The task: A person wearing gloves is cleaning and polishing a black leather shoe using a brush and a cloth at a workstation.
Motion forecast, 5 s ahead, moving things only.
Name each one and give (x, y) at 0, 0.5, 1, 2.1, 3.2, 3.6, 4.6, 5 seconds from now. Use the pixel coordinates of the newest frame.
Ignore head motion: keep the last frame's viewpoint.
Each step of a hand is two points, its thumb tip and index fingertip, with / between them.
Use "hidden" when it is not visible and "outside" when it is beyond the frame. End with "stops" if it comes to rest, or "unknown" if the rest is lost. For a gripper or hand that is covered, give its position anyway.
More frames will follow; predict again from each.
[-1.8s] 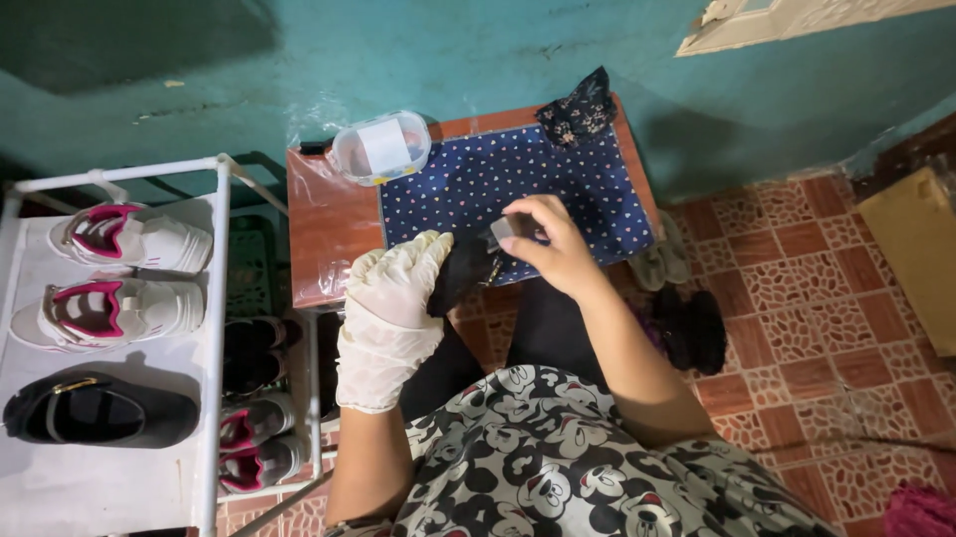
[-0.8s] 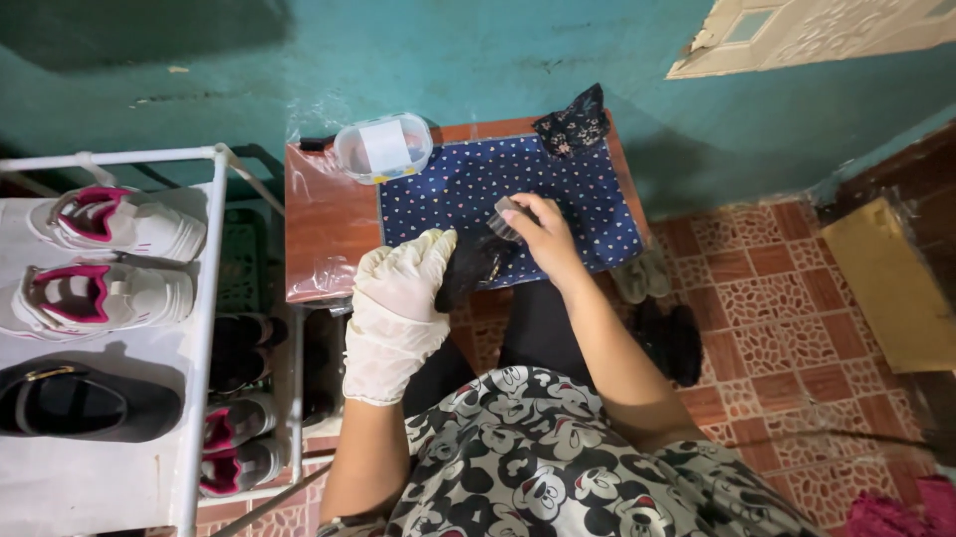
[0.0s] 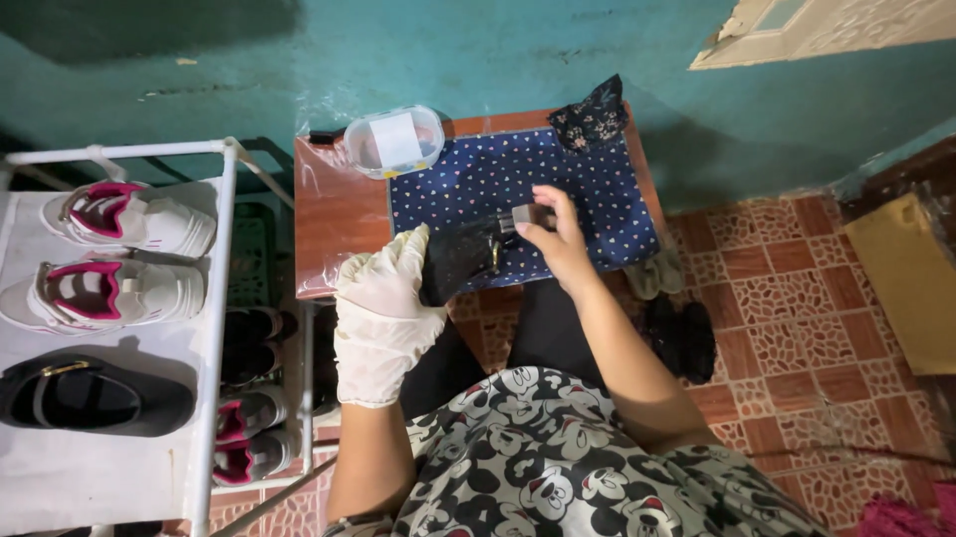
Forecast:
black leather shoe with gold buckle: (459, 257) (467, 257) (471, 255) (478, 261) (475, 266) (475, 263) (479, 266) (489, 255)
left hand: (447, 308)/(425, 228) (457, 310)/(433, 229) (461, 308)/(436, 225) (456, 315)/(448, 233) (455, 317)/(447, 232) (459, 319)/(443, 233) (468, 318)/(456, 234) (467, 315)/(458, 232)
right hand: (520, 223)/(536, 188) (518, 228)/(551, 185) (518, 229)/(548, 185) (511, 239)/(537, 187) (505, 253)/(528, 187) (506, 255)/(526, 188) (508, 251)/(536, 183) (520, 232)/(548, 181)

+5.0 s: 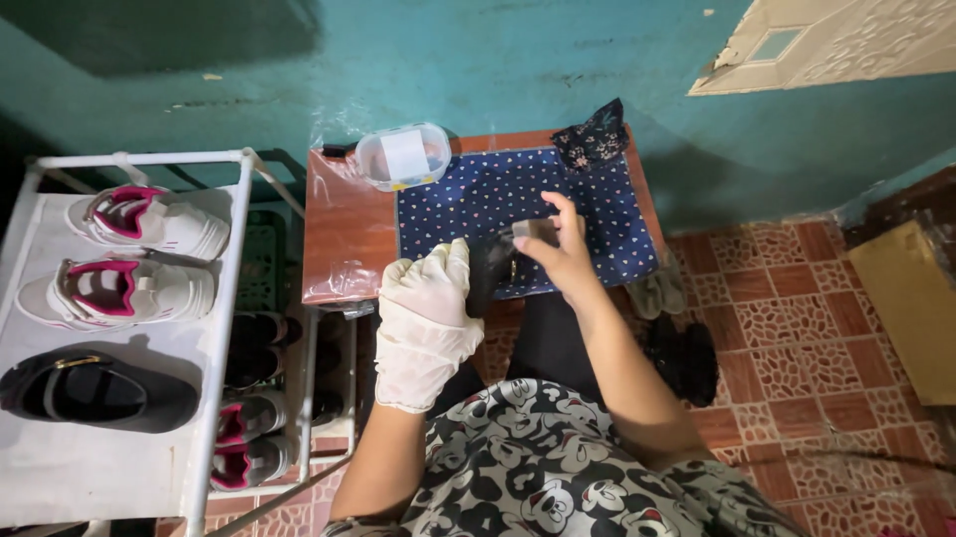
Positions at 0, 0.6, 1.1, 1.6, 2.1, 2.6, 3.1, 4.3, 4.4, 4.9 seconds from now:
black leather shoe with gold buckle: (488, 265) (475, 267) (469, 264) (476, 269) (480, 265) (483, 262) (485, 265) (507, 260) (509, 260) (524, 242)
wooden shoe brush: (532, 233) (518, 248) (508, 256) (523, 242) (524, 246) (534, 235) (528, 232) (552, 246) (560, 235) (548, 253)
left hand: (466, 323)/(459, 242) (460, 314)/(437, 239) (458, 313)/(433, 240) (461, 316)/(436, 248) (475, 323)/(440, 243) (476, 322)/(442, 243) (481, 321)/(447, 246) (535, 284)/(499, 240) (538, 276)/(497, 241) (534, 268)/(510, 235)
right hand: (519, 244)/(547, 196) (502, 285)/(529, 203) (487, 303)/(515, 215) (505, 263)/(534, 201) (502, 274)/(531, 198) (513, 252)/(546, 191) (514, 241)/(550, 188) (521, 290)/(578, 199) (527, 273)/(585, 187) (513, 290)/(568, 202)

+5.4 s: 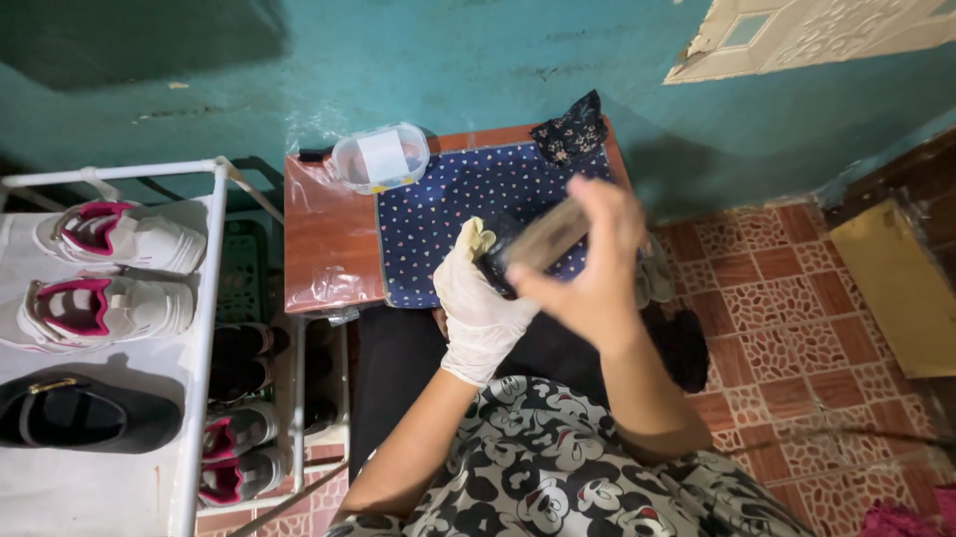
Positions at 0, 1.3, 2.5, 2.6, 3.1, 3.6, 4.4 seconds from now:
black leather shoe with gold buckle: (497, 252) (498, 247) (482, 250) (482, 250) (475, 247) (472, 251) (495, 239)
wooden shoe brush: (547, 237) (532, 245) (527, 248) (542, 222) (527, 240) (523, 246) (512, 257)
left hand: (526, 263)/(477, 217) (521, 266)/(497, 234) (527, 301)/(468, 232) (525, 264)/(460, 233) (505, 270)/(451, 233) (510, 269)/(456, 227) (513, 260)/(483, 235)
right hand: (507, 269)/(567, 183) (499, 288)/(553, 193) (497, 298)/(542, 194) (514, 259)/(567, 167) (503, 294)/(562, 180) (500, 300)/(579, 173) (478, 296)/(523, 217)

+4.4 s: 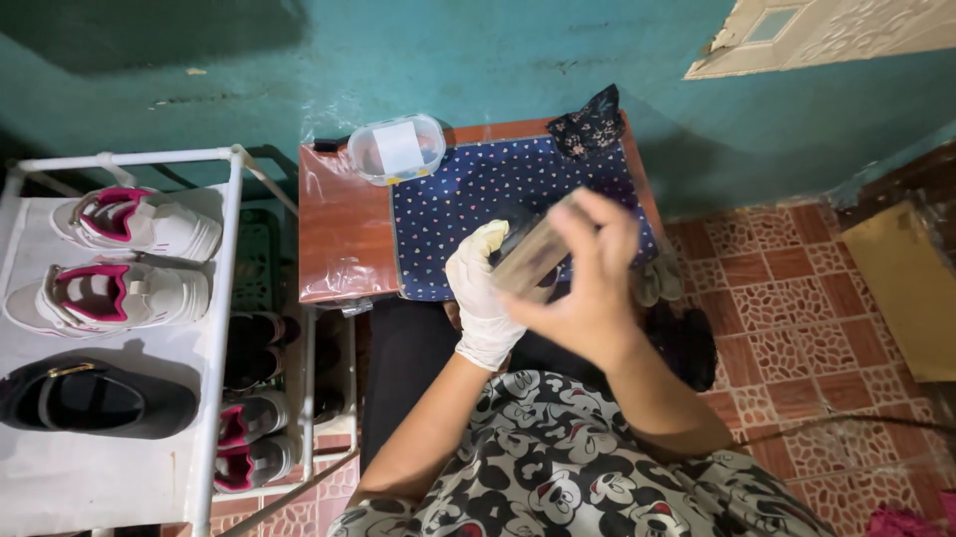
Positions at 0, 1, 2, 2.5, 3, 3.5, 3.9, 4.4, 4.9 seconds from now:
black leather shoe with gold buckle: (515, 233) (507, 236) (503, 235) (512, 240) (514, 249) (509, 255) (488, 259) (485, 256) (479, 253)
wooden shoe brush: (535, 251) (560, 232) (561, 245) (547, 248) (563, 227) (550, 210) (531, 221) (532, 212) (539, 217)
left hand: (532, 253)/(504, 228) (543, 262)/(494, 210) (516, 258)/(477, 219) (548, 273)/(505, 220) (547, 269)/(520, 217) (528, 269)/(501, 203) (480, 300)/(476, 223) (463, 305)/(466, 224) (456, 303)/(463, 220)
right hand: (498, 289)/(548, 210) (524, 270)/(589, 183) (529, 287)/(587, 196) (514, 295)/(569, 198) (525, 273)/(598, 171) (527, 235)/(597, 156) (511, 245)/(564, 167) (512, 233)/(554, 168) (523, 222)/(559, 179)

